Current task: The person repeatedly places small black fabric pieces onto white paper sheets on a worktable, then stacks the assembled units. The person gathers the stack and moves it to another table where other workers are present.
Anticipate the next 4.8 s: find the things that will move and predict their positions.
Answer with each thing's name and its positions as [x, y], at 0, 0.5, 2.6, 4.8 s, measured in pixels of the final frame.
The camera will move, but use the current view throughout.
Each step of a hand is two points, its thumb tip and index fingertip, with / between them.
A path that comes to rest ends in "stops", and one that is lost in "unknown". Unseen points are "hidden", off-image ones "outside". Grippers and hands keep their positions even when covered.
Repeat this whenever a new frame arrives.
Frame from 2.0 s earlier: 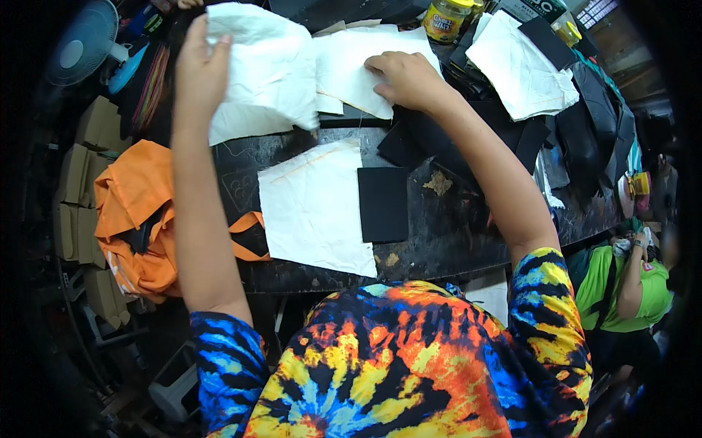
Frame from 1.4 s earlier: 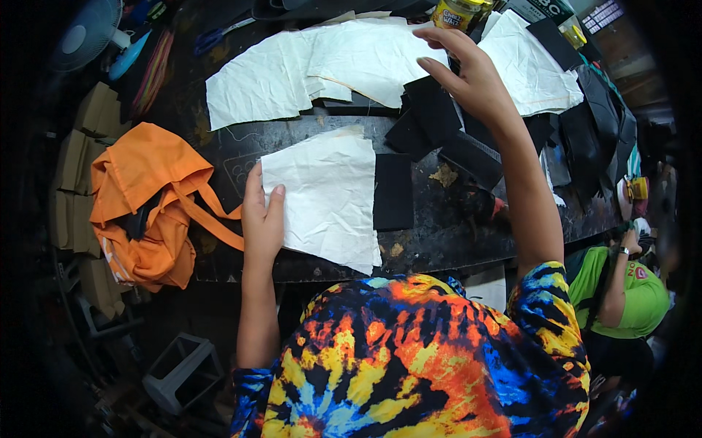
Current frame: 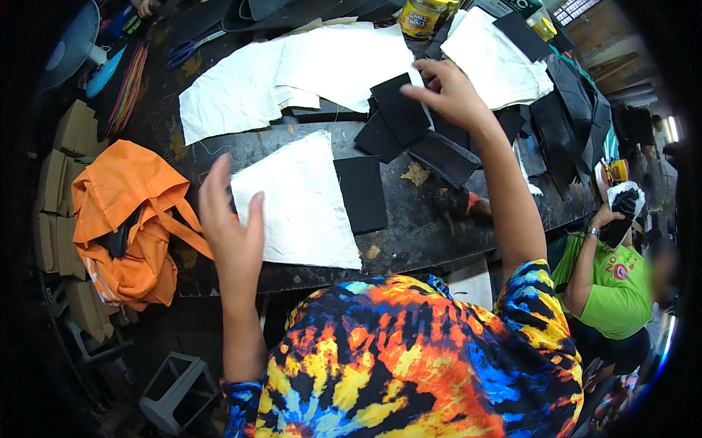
small black fabric piece: [399, 107] [444, 119] [353, 193] [357, 178]
left hand: [257, 194]/[230, 158] [384, 151]/[389, 115] [344, 226]/[322, 183] [270, 200]/[268, 181]
right hand: [406, 85]/[412, 69] [469, 146]/[469, 133] [371, 193]/[359, 179] unknown

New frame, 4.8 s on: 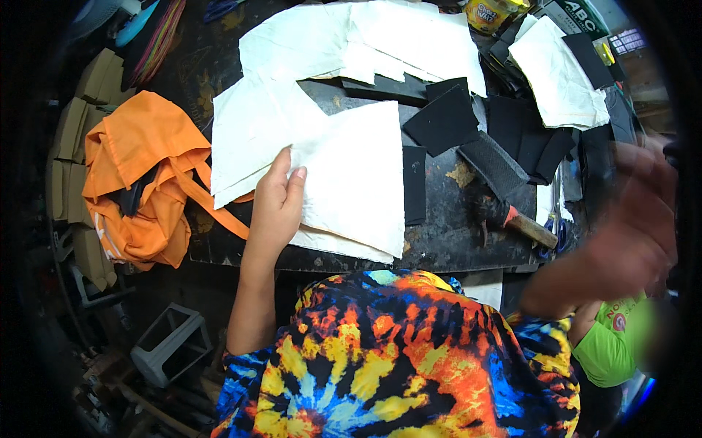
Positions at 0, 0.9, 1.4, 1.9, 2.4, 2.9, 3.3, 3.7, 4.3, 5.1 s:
white fabric sheet: [347, 178] [329, 192] [333, 187] stops
white fabric sheet: [259, 129] [255, 126] [223, 59] [276, 82] stops
small black fabric piece: [494, 165] [494, 165] [494, 165] [486, 165] [543, 158] [407, 182] stops
white fabric sheet: hidden hidden hidden hidden hidden hidden hidden hidden [430, 45] outside
left hand: [304, 170]/[304, 149] [265, 185]/[265, 159] [206, 86]/[199, 78] [348, 159]/[367, 132] [403, 132]/[428, 113] [366, 203]/[365, 173] [386, 223]/[386, 184] [386, 224]/[385, 188] [332, 108]/[331, 93] [380, 87]/[387, 72]

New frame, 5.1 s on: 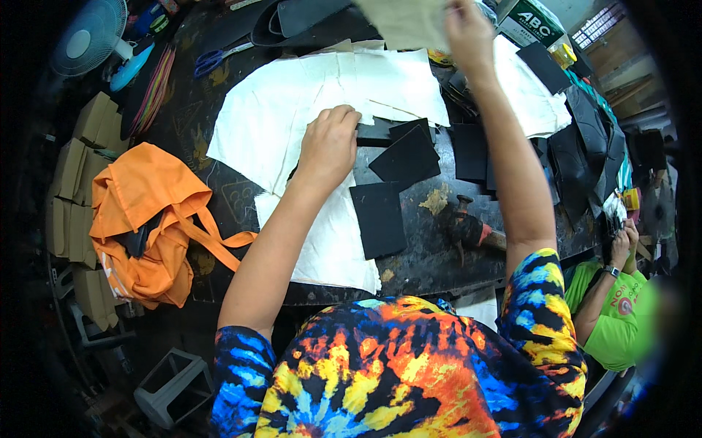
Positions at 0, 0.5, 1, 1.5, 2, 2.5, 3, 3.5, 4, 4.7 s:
white fabric sheet: [406, 22] [335, 206] [320, 224] [314, 223] stops
small black fabric piece: [405, 158] [405, 158] [405, 158] [405, 158] [403, 171] [396, 214] [377, 217] stops
hammer with wooden handle: [484, 233] [484, 233] [484, 233] [484, 233] [484, 233] [484, 233] [484, 233] [484, 233] [484, 233] [422, 209]
left hand: [352, 131]/[357, 116] [303, 198]/[287, 141] [279, 240]/[276, 204] [269, 232]/[258, 203] [378, 156]/[398, 137] [363, 262]/[346, 202] [365, 262]/[337, 197] [365, 252]/[335, 197] [362, 254]/[365, 211] [323, 193]/[322, 159]
right hand: [441, 14]/[441, 8] [368, 271]/[347, 250] [367, 244]/[364, 214] [415, 178]/[419, 155] [430, 166]/[434, 153] [400, 214]/[398, 194] [380, 226]/[379, 203] [385, 228]/[379, 214] [404, 215]/[403, 193] [423, 237]/[427, 208]

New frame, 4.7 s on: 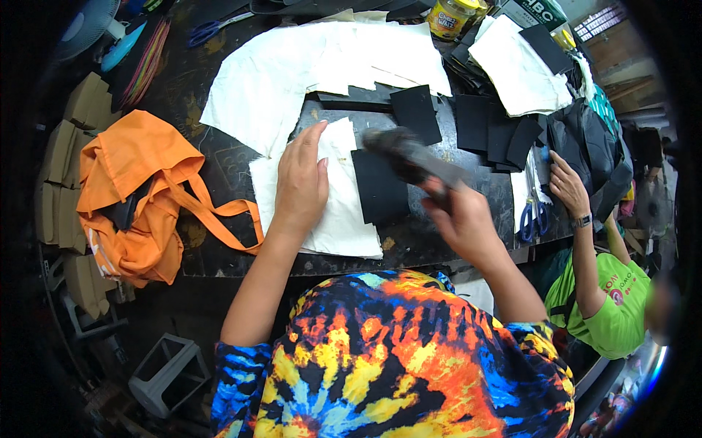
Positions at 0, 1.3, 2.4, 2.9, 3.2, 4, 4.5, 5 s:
white fabric sheet: [253, 100] [253, 100] [249, 102] [262, 103] [318, 132] [315, 195] stops
small black fabric piece: [381, 186] [381, 186] [568, 65] stops
hammer with wooden handle: [428, 175] [463, 202] [490, 210] stops
small black fabric piece: [416, 114] [416, 114] [416, 114] [416, 114] [416, 114] [403, 183] [382, 178] [380, 181]
left hand: [323, 160]/[323, 124] [310, 170]/[309, 125] [271, 144]/[256, 126] [225, 111]/[224, 103] [308, 190]/[325, 173] [337, 211]/[327, 167] [363, 220]/[346, 154] [366, 221]/[347, 154]
right hand: [427, 207]/[432, 176] [465, 224]/[473, 201] [556, 70]/[575, 52] [287, 172]/[276, 136] [354, 142]/[347, 117] [415, 177]/[417, 155] [390, 189]/[380, 169] [388, 191]/[380, 172]

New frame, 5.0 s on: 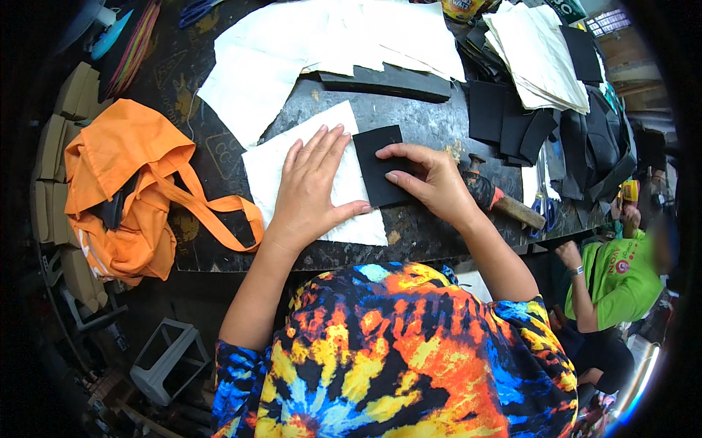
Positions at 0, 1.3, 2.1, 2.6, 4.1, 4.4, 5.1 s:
small black fabric piece: [382, 165] [393, 155] [393, 155] [393, 155] [393, 155] [393, 155] hidden
white fabric sheet: [248, 88] [260, 87] [330, 170] [311, 175] stops
small black fabric piece: hidden hidden hidden hidden [443, 149] [484, 157] [385, 172]
small black fabric piece: hidden hidden hidden hidden [434, 88] [444, 118] [414, 108]
small black fabric piece: hidden hidden hidden hidden hidden [468, 106] [448, 108]
left hand: [367, 207]/[347, 136] [245, 57]/[225, 37] [273, 148]/[263, 118] [270, 170]/[249, 135] [429, 171]/[414, 95] [442, 148]/[441, 103] [340, 188]/[340, 160]
right hand: [390, 176]/[381, 155] [366, 194]/[353, 141] [402, 171]/[398, 140] [373, 213]/[369, 172] [451, 133]/[445, 110] [486, 143]/[482, 115] [393, 187]/[399, 121]

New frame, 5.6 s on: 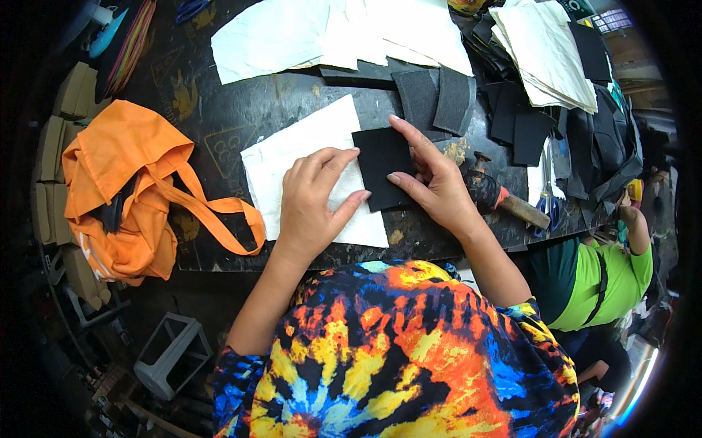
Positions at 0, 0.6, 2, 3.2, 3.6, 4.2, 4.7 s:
small black fabric piece: [417, 101] [417, 101] [417, 101] [417, 101] [417, 101] [500, 123] [499, 148]
small black fabric piece: [453, 101] [453, 101] [453, 101] [453, 101] [453, 101] [480, 86] [458, 97]
white fabric sheet: hidden [418, 29] outside [320, 178] [333, 175] stops
left hand: [361, 194]/[353, 153] [368, 202]/[355, 159] [364, 47]/[367, 34] [275, 169]/[283, 124] [300, 167]/[298, 128] [361, 208]/[351, 139] [422, 142]/[401, 64]
right hand: [394, 182]/[393, 122] [375, 179]/[361, 152] outside [374, 211]/[375, 174] [392, 196]/[389, 165] [500, 108]/[512, 104] [497, 145]/[495, 119]

